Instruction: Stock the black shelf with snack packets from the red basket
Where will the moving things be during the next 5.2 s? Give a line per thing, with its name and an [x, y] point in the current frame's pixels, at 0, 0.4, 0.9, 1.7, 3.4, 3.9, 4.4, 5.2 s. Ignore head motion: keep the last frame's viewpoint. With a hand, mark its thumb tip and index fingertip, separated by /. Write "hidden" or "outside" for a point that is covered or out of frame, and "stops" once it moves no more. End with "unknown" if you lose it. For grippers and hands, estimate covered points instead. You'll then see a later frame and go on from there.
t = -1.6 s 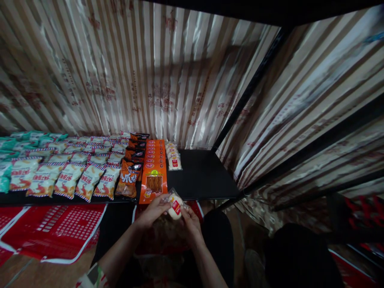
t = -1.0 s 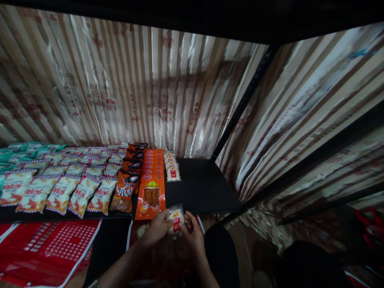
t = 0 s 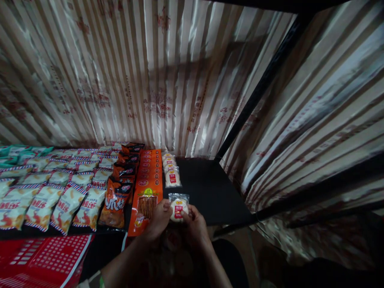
round white rice cracker packet with red label: [178, 208] [177, 197] [175, 186] stops
left hand: [171, 208]/[172, 208] [171, 200]/[172, 194] [172, 193]/[170, 182] [176, 201]/[176, 187] [169, 246]/[170, 237] [171, 242]/[174, 239] [161, 250]/[161, 242] [170, 261]/[175, 254]
right hand: [182, 211]/[182, 206] [181, 199]/[181, 196] [180, 187]/[180, 183] [179, 185]/[181, 181] [178, 246]/[180, 232] [179, 246]/[176, 236] [177, 246]/[171, 240] [182, 255]/[177, 229]

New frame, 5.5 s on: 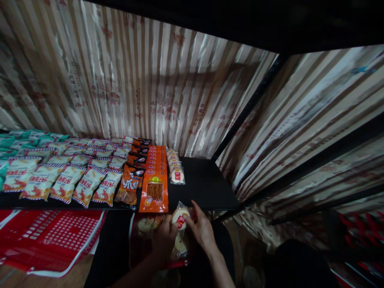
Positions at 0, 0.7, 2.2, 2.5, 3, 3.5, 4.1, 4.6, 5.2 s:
round white rice cracker packet with red label: [181, 218] [180, 210] [183, 193] [182, 189] [180, 183] [180, 181] stops
left hand: [175, 223]/[177, 222] [179, 214]/[178, 217] [177, 201]/[178, 193] [178, 198]/[178, 189] [177, 192]/[176, 184] [179, 193]/[176, 183] [178, 192]/[174, 182] [178, 194]/[178, 185] [177, 192]/[179, 183]
right hand: [187, 215]/[191, 202] [185, 212]/[184, 210] [189, 192]/[187, 191] [187, 190]/[187, 188] [184, 184]/[184, 181] [184, 182]/[185, 179] [183, 181]/[184, 178] [183, 182]/[185, 179] [183, 179]/[185, 176]

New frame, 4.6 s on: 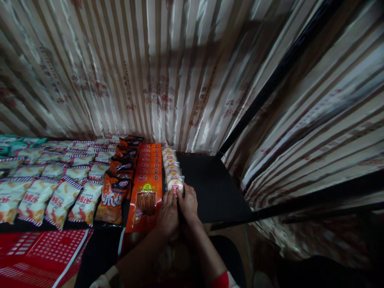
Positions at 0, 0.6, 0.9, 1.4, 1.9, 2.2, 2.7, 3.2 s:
left hand: [173, 206]/[175, 193] [172, 204]/[175, 190] [172, 203]/[174, 189] [172, 201]/[177, 187] [171, 195]/[176, 186] [171, 192]/[174, 186] [170, 192]/[174, 184] [169, 190]/[173, 183]
right hand: [180, 190]/[183, 184] [180, 185]/[183, 180] [179, 185]/[182, 180] [185, 176]/[185, 172] [181, 168]/[180, 164] [179, 167]/[178, 164] [179, 163]/[179, 161] [179, 159]/[176, 157]

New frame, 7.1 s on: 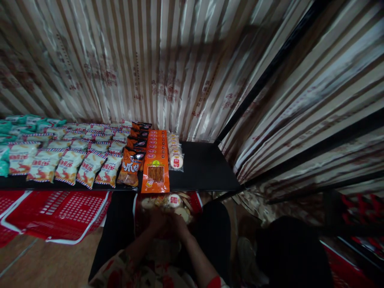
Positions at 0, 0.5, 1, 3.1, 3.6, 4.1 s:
round white rice cracker packet with red label: hidden hidden [174, 208] [184, 188] [183, 182] [180, 175]
right hand: [169, 217]/[165, 217] [166, 217]/[162, 210] [174, 210]/[172, 208] [192, 190]/[189, 187] [192, 180]/[189, 176] [186, 173]/[187, 172]

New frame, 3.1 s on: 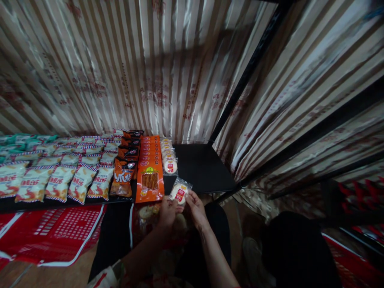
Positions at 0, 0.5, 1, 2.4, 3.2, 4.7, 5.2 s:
round white rice cracker packet with red label: [180, 193] [179, 186] [175, 178] [172, 171] stops
left hand: [178, 197]/[174, 199] [172, 201]/[172, 188] [170, 196]/[172, 183] [169, 188]/[169, 176] [170, 189]/[172, 179] unknown
right hand: [186, 195]/[184, 191] [185, 185]/[183, 180] [180, 177]/[181, 176] [177, 172]/[178, 168] [178, 172]/[179, 168] [178, 219]/[177, 217] [176, 215]/[175, 214]

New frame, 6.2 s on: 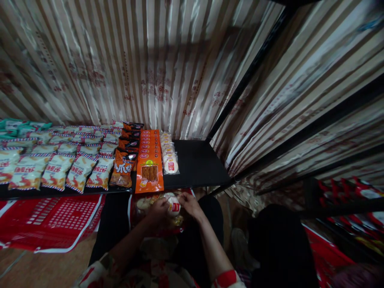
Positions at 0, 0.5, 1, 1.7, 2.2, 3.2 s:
round white rice cracker packet with red label: [173, 206] [176, 201] [178, 192] [185, 175] [191, 151] [179, 137]
left hand: [170, 202]/[171, 206] [173, 192]/[173, 196] [177, 182]/[177, 184] [178, 172]/[180, 168] [184, 150]/[184, 144] [186, 142]/[182, 140]
right hand: [178, 198]/[178, 200] [180, 194]/[176, 191] [182, 187]/[178, 186] [190, 172]/[187, 172] [195, 150]/[193, 150] [182, 137]/[182, 137]

